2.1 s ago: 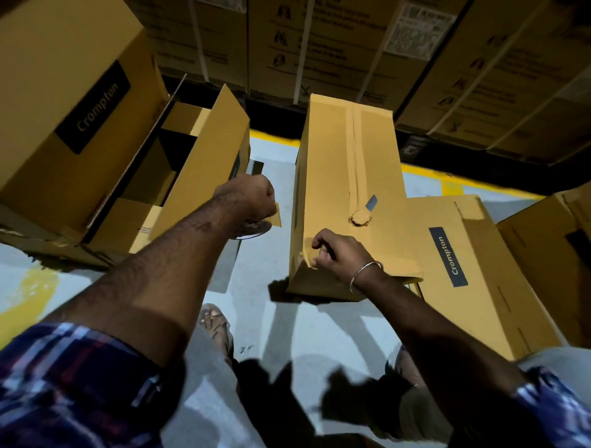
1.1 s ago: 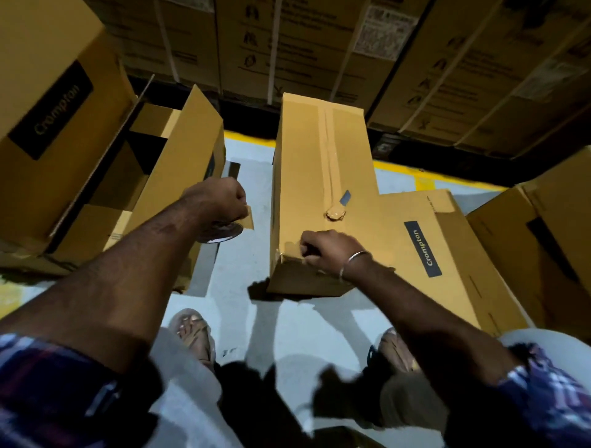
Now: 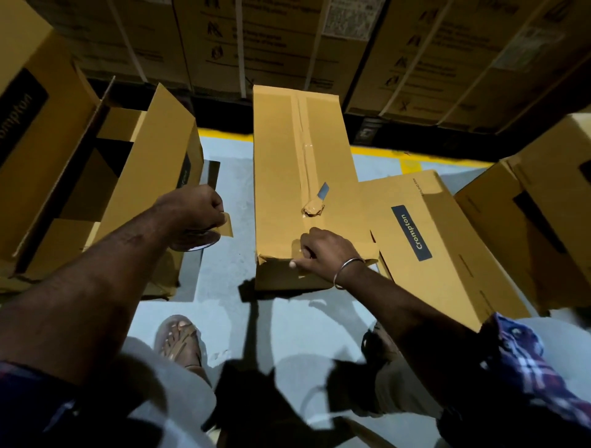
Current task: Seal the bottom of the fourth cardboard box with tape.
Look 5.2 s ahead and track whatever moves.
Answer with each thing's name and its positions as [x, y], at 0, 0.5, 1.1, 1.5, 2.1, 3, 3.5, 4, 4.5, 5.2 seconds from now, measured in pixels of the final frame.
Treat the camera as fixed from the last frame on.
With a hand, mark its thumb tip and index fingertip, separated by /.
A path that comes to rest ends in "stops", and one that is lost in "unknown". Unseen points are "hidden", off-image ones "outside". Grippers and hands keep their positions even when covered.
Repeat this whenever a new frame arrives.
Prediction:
brown packing tape roll: [196, 237] [207, 239] [208, 236] [208, 237] [206, 237] [209, 237] [229, 219] [244, 202] [228, 211] hidden
small blade with tape-wrapped handle: [317, 201] [317, 201] [317, 201] [317, 201] [317, 201] [317, 201] [317, 200] [317, 193] [292, 210] outside
left hand: [223, 215]/[216, 222] [229, 216]/[222, 224] [230, 215]/[223, 219] [230, 216]/[224, 220] [228, 215]/[221, 220] [229, 217]/[221, 221] [245, 231]/[233, 213] [255, 218]/[252, 200] [246, 217]/[248, 192] unknown
right hand: [292, 263]/[310, 254] [342, 261]/[355, 253] [366, 247]/[366, 252] [367, 250]/[365, 260] [362, 258]/[375, 255] [359, 281]/[362, 271] [319, 202]/[330, 215] [309, 202]/[322, 206] [291, 221]/[303, 224] outside

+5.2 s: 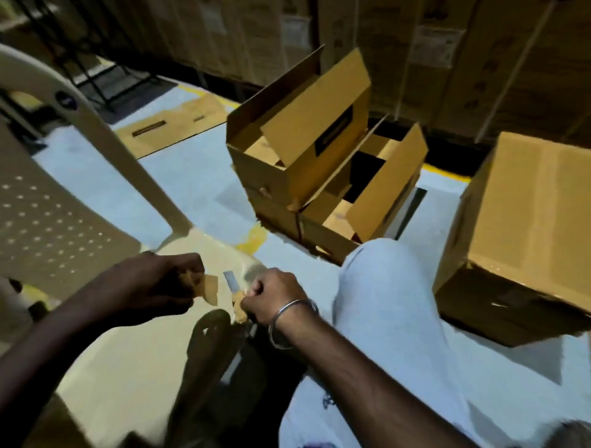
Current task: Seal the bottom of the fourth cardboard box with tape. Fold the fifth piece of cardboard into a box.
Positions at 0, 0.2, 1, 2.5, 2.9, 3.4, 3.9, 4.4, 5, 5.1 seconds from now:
brown packing tape roll: [185, 285] [168, 300] [184, 304] [128, 318] [125, 316] [125, 316] hidden hidden hidden hidden
small blade with tape-wrapped handle: [237, 297] [210, 297] [206, 296] hidden hidden [96, 300] hidden hidden hidden hidden
Crompton cardboard box with taped bottom: [526, 236] [526, 236] [526, 236] [526, 236] [526, 236] [526, 236] [526, 236] [496, 239] [549, 289] [536, 288]
left hand: [188, 303]/[195, 283] [179, 323]/[185, 304] [213, 302]/[201, 302] [129, 278]/[135, 274] [119, 267]/[131, 262] [262, 235]/[271, 248] [543, 227]/[531, 230] [501, 253]/[474, 255] [484, 279]/[498, 306] [475, 288]/[493, 315]
right hand: [245, 298]/[251, 302] [219, 307]/[222, 307] [209, 315]/[225, 291] [244, 283]/[245, 277] [243, 283]/[244, 276] [297, 226]/[294, 226] outside outside [539, 256]/[568, 241] [528, 261]/[537, 243]

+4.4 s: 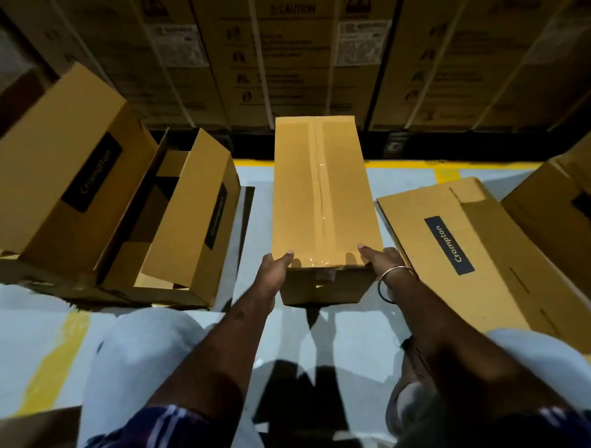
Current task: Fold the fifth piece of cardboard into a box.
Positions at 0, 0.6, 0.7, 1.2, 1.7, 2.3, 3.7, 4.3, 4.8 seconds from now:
Crompton cardboard box with taped bottom: [323, 208] [369, 234] [361, 237] [345, 231] [361, 241] [344, 248] [337, 246] [338, 245] [345, 258]
left hand: [290, 250]/[278, 256] [289, 279]/[313, 294] [288, 289]/[314, 303] [278, 284]/[289, 297] [245, 223]/[249, 225] [295, 286]/[294, 267] [275, 290]/[278, 263] [285, 288]/[284, 261] [290, 290]/[290, 264]
right hand: [359, 243]/[381, 252] [304, 249]/[318, 225] [292, 263]/[296, 239] [422, 214]/[428, 227] [326, 277]/[325, 278] [358, 322]/[370, 310] [369, 288]/[378, 269] [328, 316]/[334, 289] [322, 254]/[327, 241]

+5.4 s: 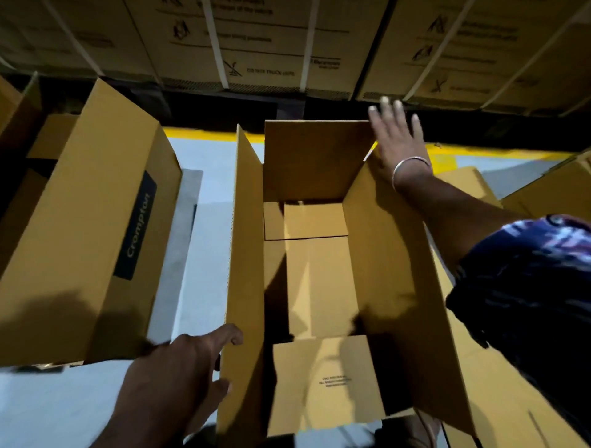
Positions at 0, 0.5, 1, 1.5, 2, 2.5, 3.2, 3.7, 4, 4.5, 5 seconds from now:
Crompton cardboard box with taped bottom: [323, 277] [328, 285] [322, 286] [328, 297] [328, 291] [324, 283] [153, 163] outside outside outside outside
left hand: [241, 375]/[245, 327] [256, 378]/[256, 327] [266, 375]/[263, 327] [276, 376]/[279, 292] [322, 367]/[300, 306] [329, 370]/[248, 334] [53, 294]/outside outside outside outside outside
right hand: [385, 158]/[379, 106] [352, 200]/[342, 178] [310, 235]/[318, 212] [404, 263]/[396, 254] [336, 309]/[338, 282] [347, 336]/[386, 326] [186, 276]/[240, 261] outside outside outside outside

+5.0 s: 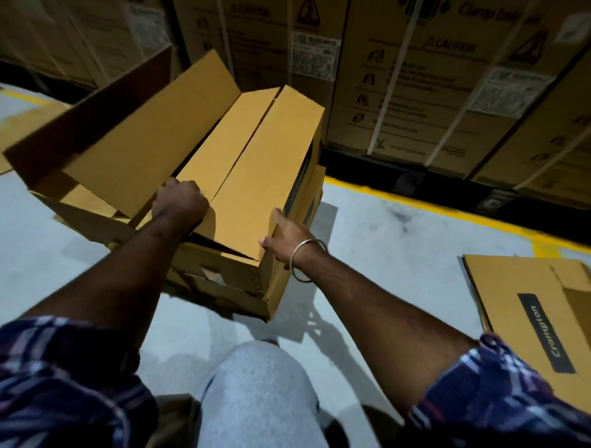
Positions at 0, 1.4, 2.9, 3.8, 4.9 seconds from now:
Crompton cardboard box with taped bottom: [245, 185] [294, 189] stops
foldable Crompton cardboard carton: [549, 342] outside outside [523, 322] [550, 346]
left hand: [202, 195]/[194, 195] [579, 408]/[568, 404] [498, 324]/[501, 320] [494, 401]/[473, 374] outside/[440, 434]
right hand: [260, 237]/[278, 205] outside outside [567, 341]/[551, 328] [508, 373]/[489, 351]

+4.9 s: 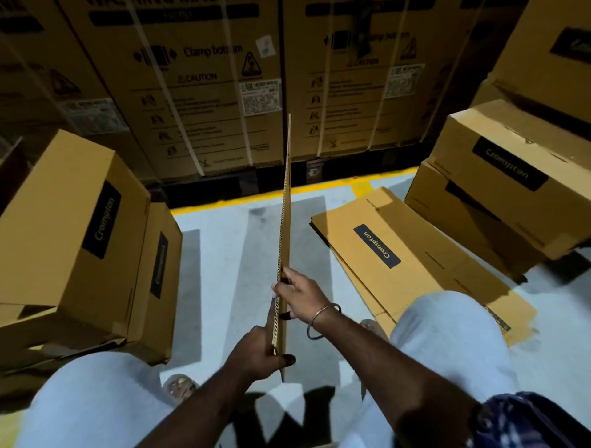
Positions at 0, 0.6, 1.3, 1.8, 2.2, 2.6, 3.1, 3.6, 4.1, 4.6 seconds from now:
foldable Crompton cardboard carton: [284, 254] [276, 251] [293, 255] [277, 258] [225, 268] [227, 267] [248, 261] [257, 260] [264, 265] [253, 271]
left hand: [294, 360]/[275, 351] [267, 264]/[267, 267] [257, 280]/[270, 271] [262, 265]/[259, 256] [219, 238]/[204, 247] [223, 248]/[201, 241] [207, 257]/[203, 260] [197, 302]/[191, 290] [205, 274]/[199, 263] [196, 308]/[195, 284]
right hand: [268, 284]/[270, 277] [264, 283]/[269, 265] [305, 277]/[309, 275] [302, 284]/[298, 284] [282, 297]/[287, 303] [286, 294]/[293, 298] [313, 270]/[315, 276] [322, 247]/[325, 240] [324, 239]/[326, 251] [320, 234]/[318, 225]

